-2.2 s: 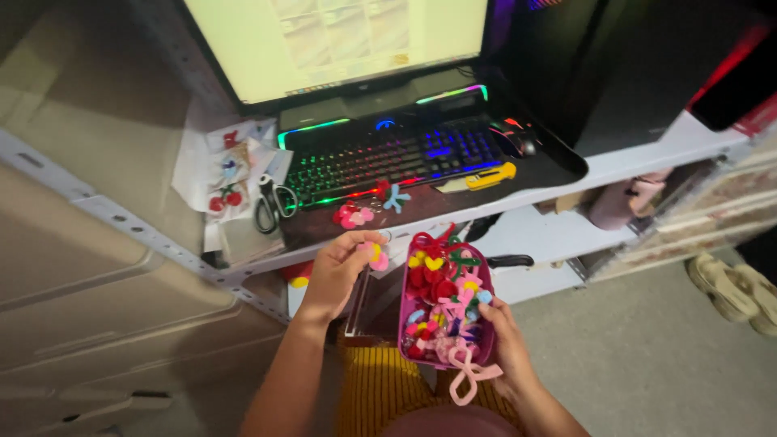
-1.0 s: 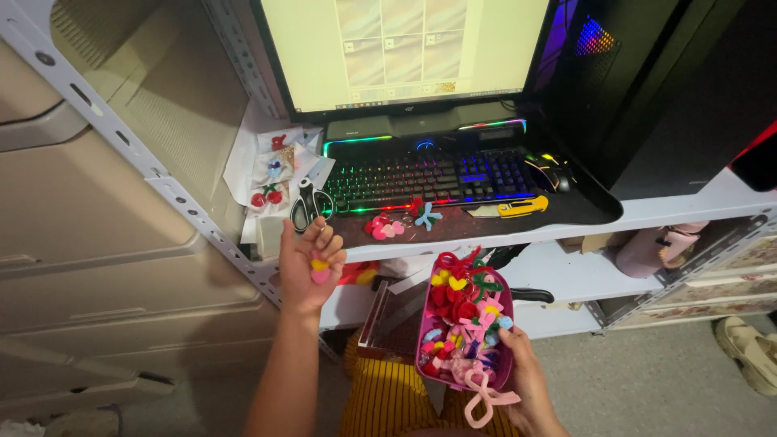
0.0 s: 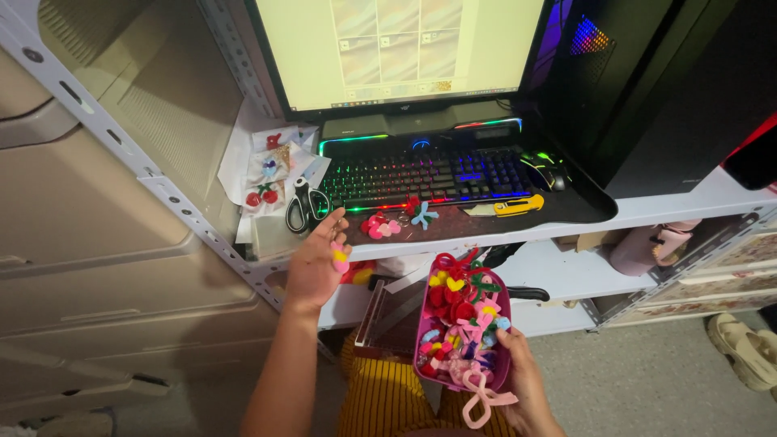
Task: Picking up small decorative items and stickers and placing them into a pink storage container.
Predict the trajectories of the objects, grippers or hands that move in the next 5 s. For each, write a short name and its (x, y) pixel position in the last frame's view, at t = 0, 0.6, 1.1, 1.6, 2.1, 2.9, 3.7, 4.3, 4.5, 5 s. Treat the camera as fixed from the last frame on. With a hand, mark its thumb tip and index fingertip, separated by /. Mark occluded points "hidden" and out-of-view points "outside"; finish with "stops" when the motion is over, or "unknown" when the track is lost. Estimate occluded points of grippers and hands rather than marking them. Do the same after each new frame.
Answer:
pink and yellow heart keychain: (340, 256) (350, 225) (359, 228) stops
red heart keychain: hidden hidden (437, 345) (445, 336) (368, 219) (357, 217) (357, 217) hidden hidden hidden
hot pink and yellow heart keychain: hidden hidden hidden hidden (434, 349) hidden (420, 286) (365, 214) stops
light pink pipe-cleaner bow: (482, 396) (480, 396) (474, 396) (472, 398) (476, 398) (472, 397) (471, 394) (477, 394) (473, 394) (464, 396)
left hand: (335, 257)/(341, 212) (345, 218)/(353, 197) (427, 329)/(434, 326) (451, 342)/(457, 333) (364, 217)/(368, 210) (429, 350)/(434, 356) (411, 287)/(423, 275) (355, 211)/(358, 200) (347, 210)/(346, 197) (434, 352)/(443, 341)

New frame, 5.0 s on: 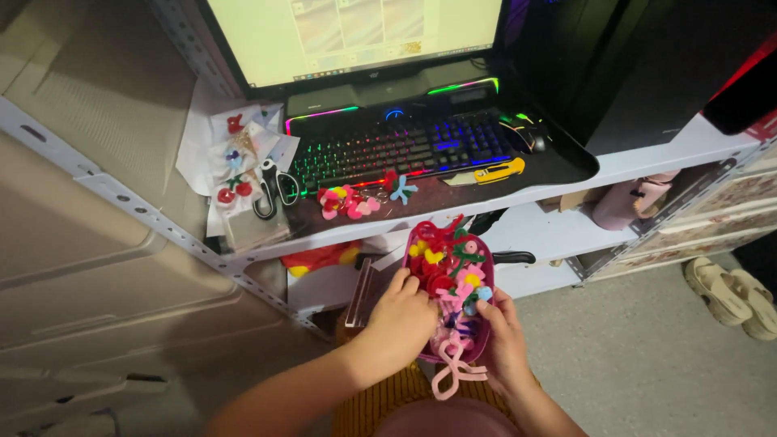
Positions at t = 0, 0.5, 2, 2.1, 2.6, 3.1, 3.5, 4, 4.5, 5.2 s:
pink heart keychain: hidden hidden (429, 294) (416, 277) (357, 201) stops
light pink pipe-cleaner bow: (454, 365) (453, 364) (462, 367) (461, 368) (464, 364) (456, 365) (447, 307) (440, 261) (470, 275) (466, 270)
left hand: (421, 326)/(430, 314) (417, 321)/(417, 329) (418, 306)/(416, 296) (401, 278)/(421, 277) (336, 205)/(349, 196) (437, 328)/(462, 317) (450, 302)/(458, 322) (427, 288)/(440, 264) (414, 288)/(427, 272) (455, 299)/(448, 287)

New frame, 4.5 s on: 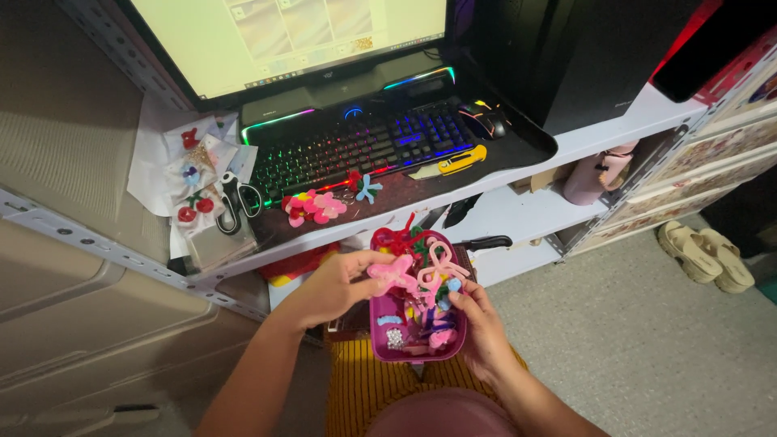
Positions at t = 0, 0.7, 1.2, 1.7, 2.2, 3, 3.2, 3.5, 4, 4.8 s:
light pink pipe-cleaner bow: (439, 266) (437, 261) (401, 258) (462, 342) (445, 326) (388, 249) (397, 254) (403, 259) hidden hidden
pink pipe-cleaner letter: hidden hidden hidden hidden hidden (411, 289) (415, 299) (412, 295) (308, 167) (323, 184)
left hand: (385, 285)/(399, 268) (428, 291)/(421, 280) (403, 284)/(385, 282) (438, 339)/(439, 332) (424, 324)/(415, 326) (397, 293)/(394, 272) (409, 304)/(411, 282) (404, 298)/(399, 297) (315, 166)/(303, 160) (427, 324)/(429, 323)

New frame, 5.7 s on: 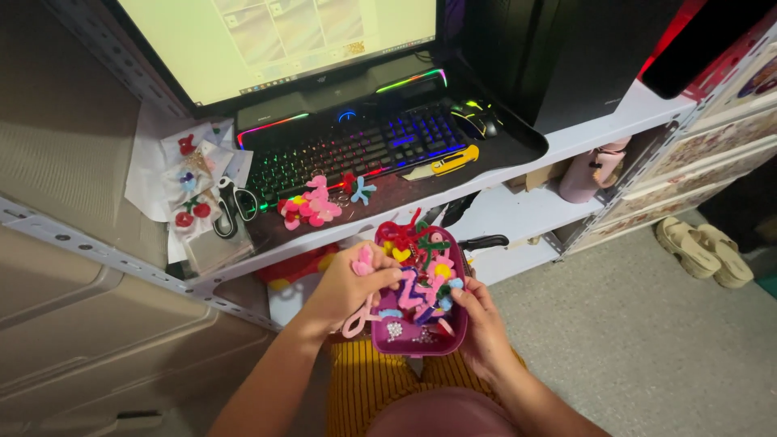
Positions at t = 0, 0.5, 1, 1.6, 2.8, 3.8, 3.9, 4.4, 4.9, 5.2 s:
light pink pipe-cleaner bow: (359, 317) (337, 309) (286, 232) (272, 207) (288, 251) (365, 313) (365, 313) (332, 272) (298, 230) (277, 204)
purple and pink zigzag letter: (410, 291) (375, 283) (327, 209) (303, 182) hidden (305, 187) stops
red and pink letter L: (443, 327) (441, 327) (443, 328) (443, 325) (359, 205) (294, 165) stops
purple and pink pipe-cleaner letter: hidden (424, 316) (425, 316) (424, 312) (427, 318) hidden hidden (414, 297) (357, 213) (315, 160)
left hand: (402, 274)/(385, 278) (376, 266)/(357, 270) (324, 193)/(306, 196) (291, 168)/(286, 172) (335, 179)/(349, 199) (422, 319)/(422, 310) (417, 313)/(420, 309) (403, 312)/(403, 307) (351, 216)/(330, 218) (308, 155)/(307, 157)

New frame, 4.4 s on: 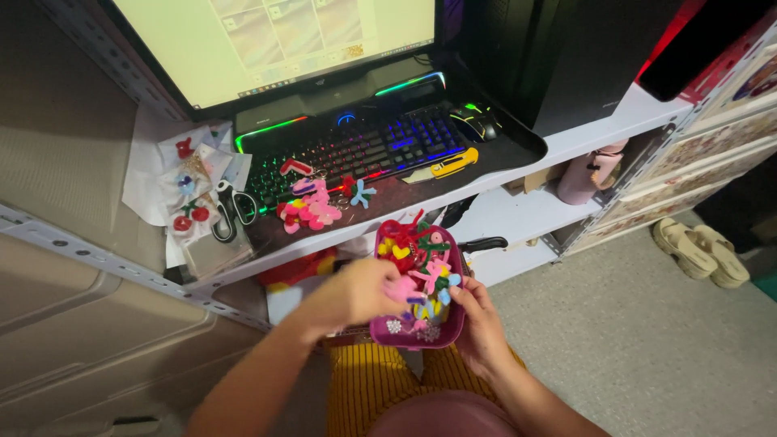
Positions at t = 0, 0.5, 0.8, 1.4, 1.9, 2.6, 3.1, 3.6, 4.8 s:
light pink pipe-cleaner bow: (331, 274) (297, 232) (275, 206) hidden hidden hidden hidden (283, 203) hidden
purple and pink pipe-cleaner letter: (414, 299) (357, 215) (313, 161) (304, 177) stops
yellow and blue letter: hidden hidden hidden hidden hidden (417, 335) (371, 254) (323, 161) (318, 161)
yellow and pink letter M: hidden hidden hidden hidden hidden hidden (417, 316) (421, 313) (412, 292)
left hand: (402, 314)/(403, 308) (350, 217)/(329, 219) (307, 157)/(305, 159) (401, 311)/(409, 316) (422, 310)/(423, 294) (426, 328)/(431, 293) (355, 251)/(366, 249) (309, 152)/(306, 141) (403, 294)/(411, 276)

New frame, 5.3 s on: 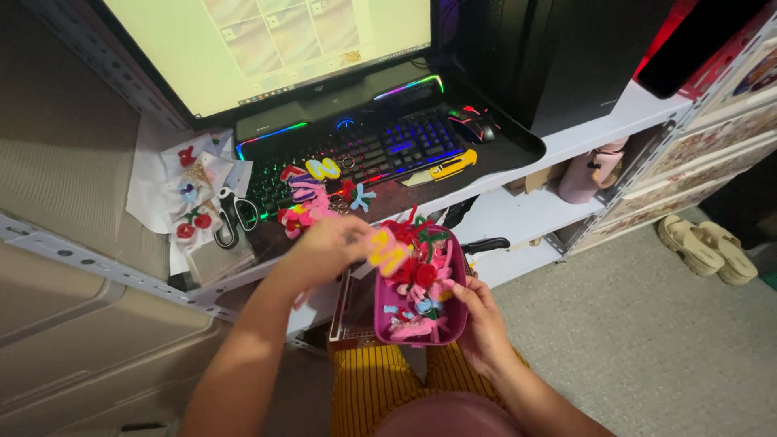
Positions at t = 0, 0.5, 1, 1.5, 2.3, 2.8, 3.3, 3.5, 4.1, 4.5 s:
pink storage container: (420, 285) (424, 282) (418, 285) (419, 287) (420, 284) (417, 286) (421, 293) (417, 294) (420, 288) (442, 277)
light pink pipe-cleaner bow: hidden (294, 224) (359, 314) (369, 356) (358, 310) hidden hidden hidden (329, 288) (324, 278)
yellow and pink letter M: (386, 250) (329, 167) stops
blue flower with pink bow: (427, 311) (429, 309) (425, 306) (421, 302) (389, 284) hidden hidden hidden (355, 279) hidden
pink flower with yellow center: hidden hidden hidden (442, 283) (408, 302) (403, 307) (406, 315) (403, 314) (384, 280) (372, 229)
left hand: (375, 242)/(380, 242) (314, 165)/(309, 153) (430, 312)/(424, 305) (424, 310)/(429, 290) (386, 265)/(393, 268) (380, 297)/(395, 296) (392, 327)/(395, 318) (381, 334)/(392, 315) (362, 248)/(372, 247) (345, 225)/(344, 224)
right hand: (455, 287)/(462, 286) (459, 285)/(464, 284) (454, 289)/(458, 279) (451, 292)/(457, 280) (456, 289)/(460, 279) (452, 292)/(457, 281) (456, 297)/(463, 281) (452, 299)/(461, 282) (456, 293)/(461, 281) (476, 286)/(483, 276)

